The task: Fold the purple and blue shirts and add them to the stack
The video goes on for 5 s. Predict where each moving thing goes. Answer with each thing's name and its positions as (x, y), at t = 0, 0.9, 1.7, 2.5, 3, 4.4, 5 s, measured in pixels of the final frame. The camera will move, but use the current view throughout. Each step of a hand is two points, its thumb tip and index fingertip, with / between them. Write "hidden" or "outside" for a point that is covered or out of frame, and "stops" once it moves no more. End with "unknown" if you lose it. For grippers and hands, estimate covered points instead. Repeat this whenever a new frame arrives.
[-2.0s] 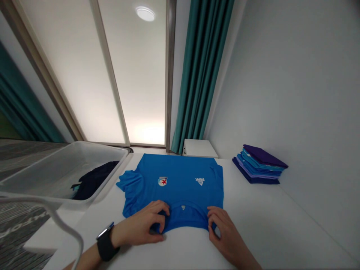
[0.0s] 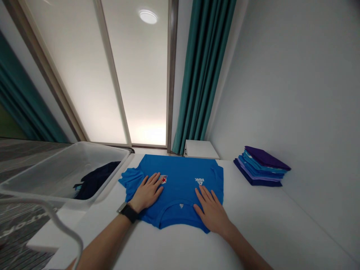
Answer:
left hand: (164, 188)/(166, 177) (189, 212)/(193, 194) (185, 202)/(188, 192) (173, 219)/(182, 196) (167, 228)/(180, 207) (204, 177)/(205, 178) (203, 178)/(205, 180)

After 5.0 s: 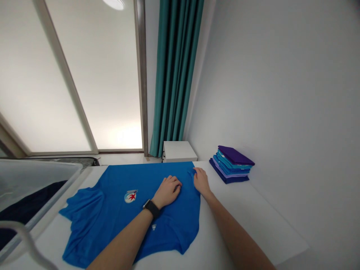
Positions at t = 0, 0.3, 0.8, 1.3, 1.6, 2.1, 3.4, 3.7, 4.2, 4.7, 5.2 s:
left hand: (179, 187)/(182, 188) (179, 187)/(182, 188) (179, 187)/(182, 188) (180, 186)/(182, 188) (180, 187)/(182, 188) (183, 189)/(184, 190) (196, 210)/(198, 210) (199, 216)/(201, 217) (201, 219)/(201, 198) (203, 246)/(209, 222) (200, 222)/(208, 206)
right hand: (196, 174)/(192, 168) (197, 172)/(195, 166) (210, 176)/(206, 177) (206, 168)/(206, 171) (208, 175)/(208, 171) (211, 176)/(210, 170) unknown

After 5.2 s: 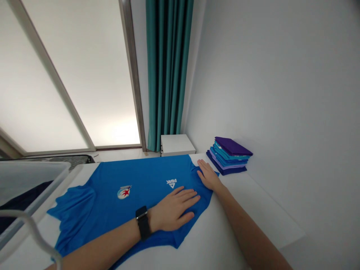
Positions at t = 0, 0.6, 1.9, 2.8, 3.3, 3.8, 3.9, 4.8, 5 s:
left hand: (194, 215)/(202, 199) (183, 202)/(191, 186) (197, 191)/(201, 180) (193, 187)/(195, 179) (192, 187)/(195, 179) stops
right hand: (198, 171)/(196, 161) (191, 188)/(191, 175) (202, 188)/(202, 177) (220, 182)/(219, 180) (208, 169)/(211, 171) (211, 173)/(209, 167) (211, 175)/(207, 168) (207, 173)/(203, 167) (202, 172)/(197, 169)

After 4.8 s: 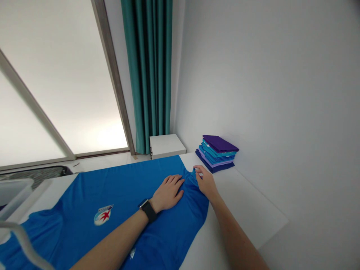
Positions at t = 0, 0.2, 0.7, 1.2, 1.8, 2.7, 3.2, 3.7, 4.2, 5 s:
left hand: (183, 191)/(185, 181) (182, 191)/(184, 184) (180, 184)/(185, 173) (191, 197)/(193, 197) (161, 186)/(165, 189) (156, 196)/(158, 198) (155, 201)/(158, 198) (151, 201)/(156, 200) (154, 198)/(154, 201) (154, 198)/(155, 200)
right hand: (197, 173)/(192, 168) (192, 174)/(187, 170) (199, 174)/(193, 173) (197, 172)/(191, 172) (196, 173)/(191, 174) (194, 176)/(190, 176) (193, 181)/(188, 180) (200, 221)/(194, 213) (208, 223)/(201, 226) (186, 207)/(178, 193)

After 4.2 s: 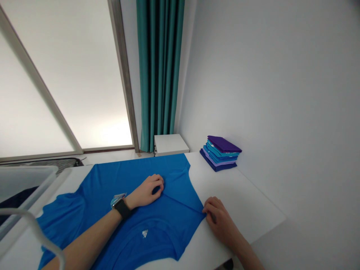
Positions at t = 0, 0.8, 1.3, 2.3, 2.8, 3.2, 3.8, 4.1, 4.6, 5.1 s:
left hand: (162, 189)/(162, 192) (162, 189)/(163, 191) (162, 188)/(163, 190) (177, 166)/(175, 167) (177, 166)/(178, 164) (178, 170)/(180, 163) (173, 190)/(176, 176) stops
right hand: (211, 214)/(205, 216) (191, 199)/(184, 187) (187, 178)/(181, 177) (190, 175)/(189, 174) (188, 177)/(187, 170) (183, 180)/(184, 170) (187, 176)/(187, 168) (194, 170)/(190, 167) (192, 168)/(190, 168) (190, 168)/(190, 168)

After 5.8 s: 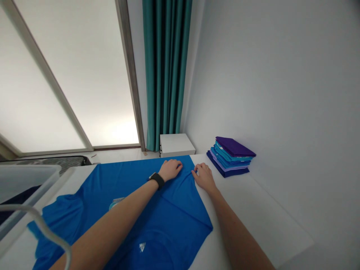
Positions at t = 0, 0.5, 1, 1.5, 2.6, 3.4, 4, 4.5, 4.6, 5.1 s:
left hand: (182, 166)/(182, 167) (187, 169)/(187, 169) (189, 169)/(188, 169) (184, 168)/(185, 167) (176, 193)/(182, 179) (176, 192)/(181, 181) (176, 192)/(180, 179) (174, 189)/(178, 178) stops
right hand: (193, 171)/(195, 171) (193, 171)/(195, 171) (193, 171)/(195, 171) (193, 171)/(195, 171) (197, 170)/(195, 170) (185, 192)/(187, 179) (186, 195)/(189, 180) (188, 198)/(190, 183) (188, 199)/(190, 182) (183, 206)/(183, 187)

